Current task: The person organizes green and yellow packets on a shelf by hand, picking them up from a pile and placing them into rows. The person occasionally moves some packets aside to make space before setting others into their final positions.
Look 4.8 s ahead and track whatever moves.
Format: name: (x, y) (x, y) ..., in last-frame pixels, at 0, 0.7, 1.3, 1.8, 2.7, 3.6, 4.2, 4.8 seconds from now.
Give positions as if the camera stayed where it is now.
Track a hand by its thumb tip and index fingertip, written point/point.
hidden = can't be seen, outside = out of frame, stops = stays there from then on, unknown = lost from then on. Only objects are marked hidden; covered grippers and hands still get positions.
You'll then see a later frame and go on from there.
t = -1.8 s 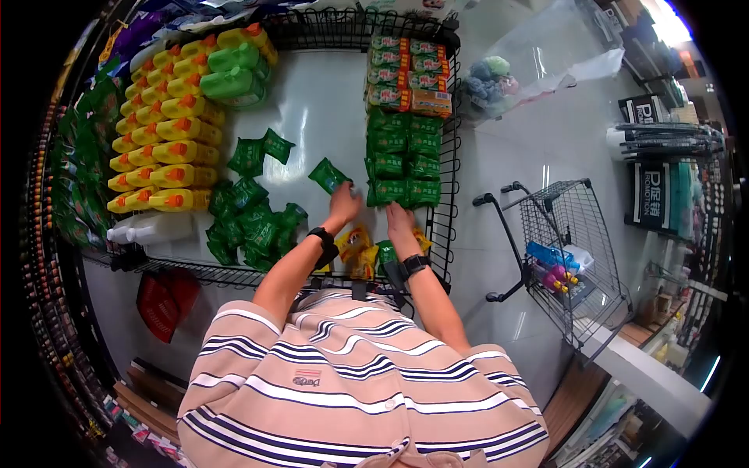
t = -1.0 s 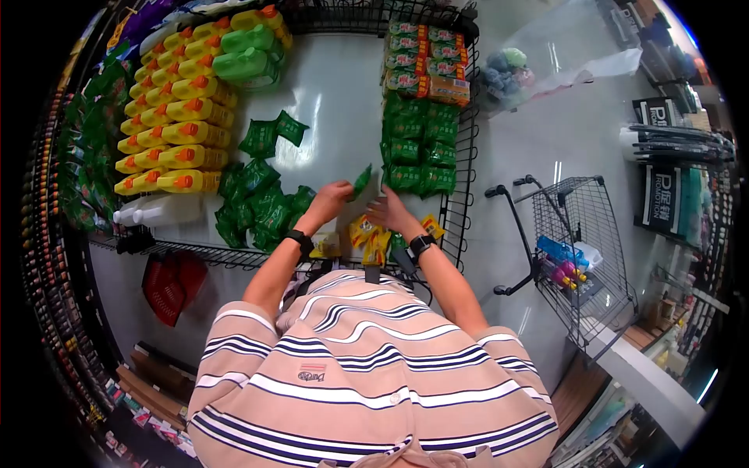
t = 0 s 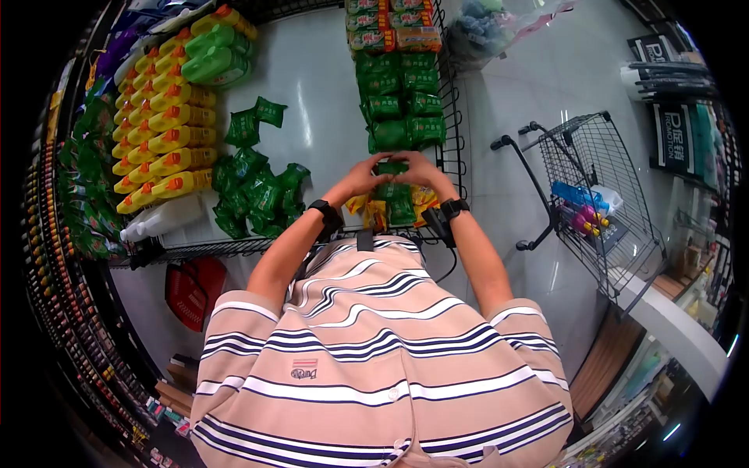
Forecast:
green packet: (293, 177) (293, 177) (332, 160) (378, 182) (393, 159) (403, 164) (403, 164) hidden
green packet: (270, 112) (270, 112) (270, 112) (270, 112) (270, 112) (283, 122) (373, 167) (391, 161)
left hand: (391, 175)/(385, 154) (369, 167)/(365, 158) (326, 156)/(333, 161) (371, 169)/(366, 157) (374, 161)/(368, 148) (279, 109)/(267, 101) (376, 157)/(370, 150) (376, 155)/(369, 151)
right hand: (392, 176)/(392, 155) (394, 166)/(389, 164) (378, 155)/(373, 162) (382, 176)/(384, 157) (392, 163)/(386, 163) (411, 176)/(407, 179) (381, 166)/(373, 173) (395, 155)/(386, 158)

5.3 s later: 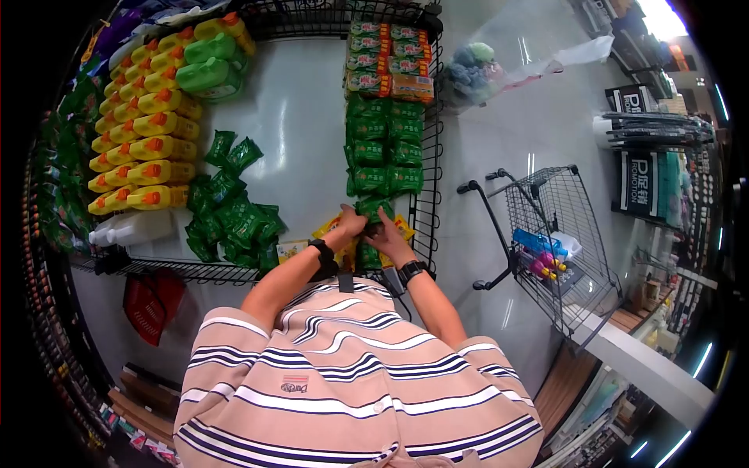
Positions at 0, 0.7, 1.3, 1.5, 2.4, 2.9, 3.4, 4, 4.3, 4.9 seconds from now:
green packet: (373, 213) (386, 217) (403, 202) stops
green packet: (242, 156) (242, 156) (242, 156) (242, 156) (242, 156) (243, 156) (253, 157) (357, 211) (355, 207) (361, 204)
left hand: (365, 211)/(357, 210) (377, 223)/(375, 217) (394, 206)/(393, 205) (373, 208)/(371, 209) (220, 142)/(210, 128) (228, 148)/(230, 165) (242, 168)/(241, 147) (351, 221)/(351, 198) (348, 222)/(346, 192) (360, 205)/(354, 196)
right hand: (381, 206)/(368, 211) (387, 218)/(374, 221) (403, 199)/(395, 205) (405, 201)/(389, 205) (325, 206)/(325, 213) (311, 211)/(312, 220) (345, 215)/(336, 225) (366, 213)/(355, 219) (358, 209)/(350, 213) (376, 206)/(367, 207)

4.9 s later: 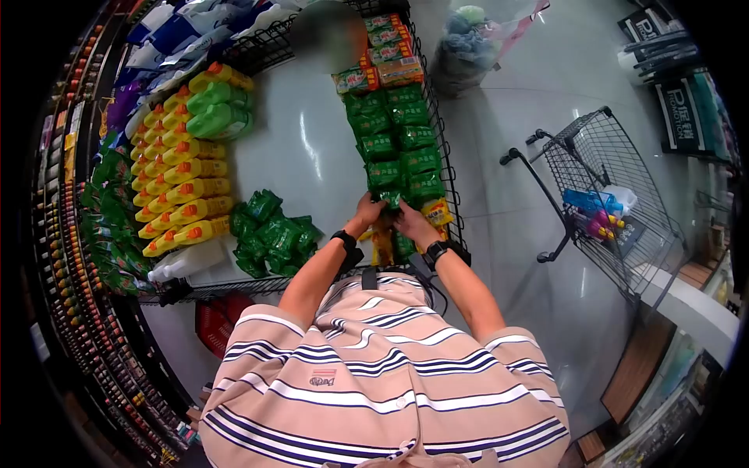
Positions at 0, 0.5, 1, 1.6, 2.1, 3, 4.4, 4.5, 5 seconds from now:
green packet: hidden hidden hidden (291, 189) (347, 213) (346, 202) (339, 207) (339, 208) (332, 209)
green packet: hidden hidden hidden (258, 202) (289, 197) (297, 193) (303, 219) stops
left hand: (385, 198)/(378, 191) (375, 193)/(377, 182) (268, 209)/(251, 196) (288, 192)/(287, 183) (341, 213)/(340, 203) (291, 196)/(274, 182) (338, 223)/(319, 214) (338, 221)/(320, 214) (322, 204)/(318, 202)
right hand: (399, 196)/(393, 199) (384, 205)/(378, 208) (372, 211)/(373, 218) (377, 209)/(376, 214) (356, 205)/(357, 214) (344, 209)/(355, 198) (352, 205)/(361, 192) (348, 207)/(356, 191) (338, 221)/(348, 219)

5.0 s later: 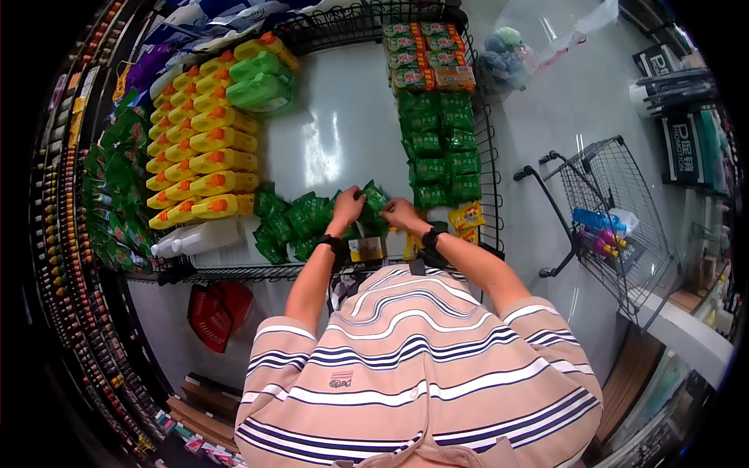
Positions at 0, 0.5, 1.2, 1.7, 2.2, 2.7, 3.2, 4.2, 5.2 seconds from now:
green packet: (373, 198) (372, 217) (426, 190) (432, 191) (436, 199) (452, 107) stops
green packet: (335, 206) (335, 206) (335, 206) (335, 206) (335, 206) (335, 206) (335, 206) (346, 204) (459, 120)
left hand: (364, 192)/(359, 190) (367, 218)/(359, 198) (420, 196)/(409, 187) (426, 195)/(416, 187) (422, 186)/(415, 187) (446, 116)/(436, 110) (421, 116)/(410, 95) (344, 213)/(341, 195) (376, 167)/(376, 151)
right hand: (380, 210)/(388, 210) (377, 219)/(374, 221) (440, 201)/(447, 192) (444, 202)/(452, 192) (454, 196)/(456, 189) (462, 105)/(474, 93) (452, 118)/(458, 96) (352, 198)/(352, 203) (456, 123)/(468, 118)

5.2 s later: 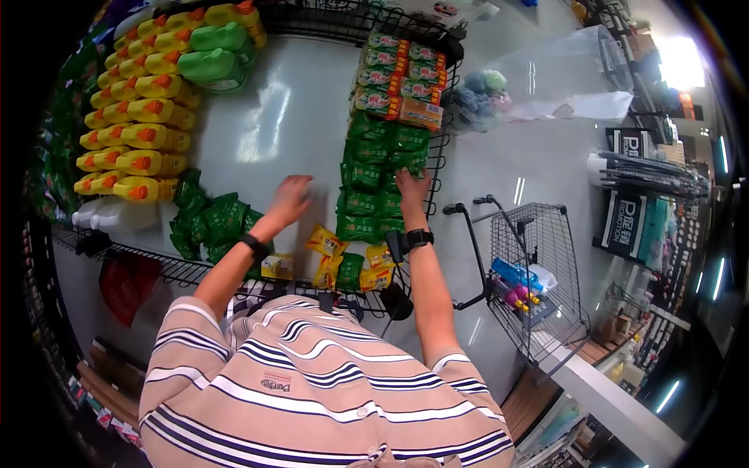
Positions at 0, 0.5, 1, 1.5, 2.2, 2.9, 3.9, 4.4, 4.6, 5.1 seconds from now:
green packet: (408, 161) (400, 144) (405, 157) (405, 157) hidden hidden hidden hidden hidden hidden
green packet: hidden (229, 211) (241, 206) (261, 212) (409, 190) hidden hidden hidden hidden hidden
green packet: hidden hidden hidden hidden hidden (249, 239) (264, 220) (395, 206) stops
left hand: (307, 192)/(311, 175) (235, 221)/(233, 203) (243, 207)/(238, 188) (262, 210)/(263, 197) (416, 181)/(425, 168) (400, 230)/(401, 220) (266, 225)/(259, 216) (379, 202)/(377, 185) (389, 208)/(387, 189) (383, 200)/(385, 185)
right hand: (405, 165)/(419, 161) (388, 154)/(401, 156) (290, 212)/(295, 202) (272, 215)/(275, 202) (401, 186)/(419, 181) (339, 220)/(353, 208) (273, 221)/(278, 210) (394, 214)/(412, 203) (387, 214)/(410, 202) (373, 217)/(394, 200)

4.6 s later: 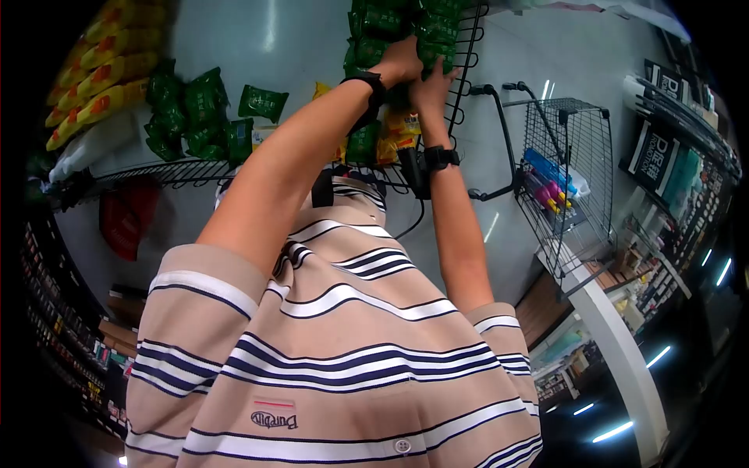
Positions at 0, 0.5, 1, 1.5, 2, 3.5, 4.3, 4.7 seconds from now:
green packet: (262, 102) (262, 102) (266, 100) (396, 79) (420, 83) (429, 78) stops
green packet: (239, 139) (239, 139) (239, 139) (239, 139) (239, 139) (302, 41) outside outside
left hand: (417, 58)/(413, 37) (410, 45)/(411, 31) (252, 99)/(245, 90) (370, 77)/(367, 67) (394, 89)/(398, 73) (283, 53)/(272, 27) outside (239, 26)/(240, 16)
right hand: (414, 65)/(444, 53) (396, 67)/(424, 47) (270, 109)/(286, 98) (399, 81)/(422, 69) (400, 94)/(436, 76) (326, 27)/(323, 18) outside (350, 12)/outside

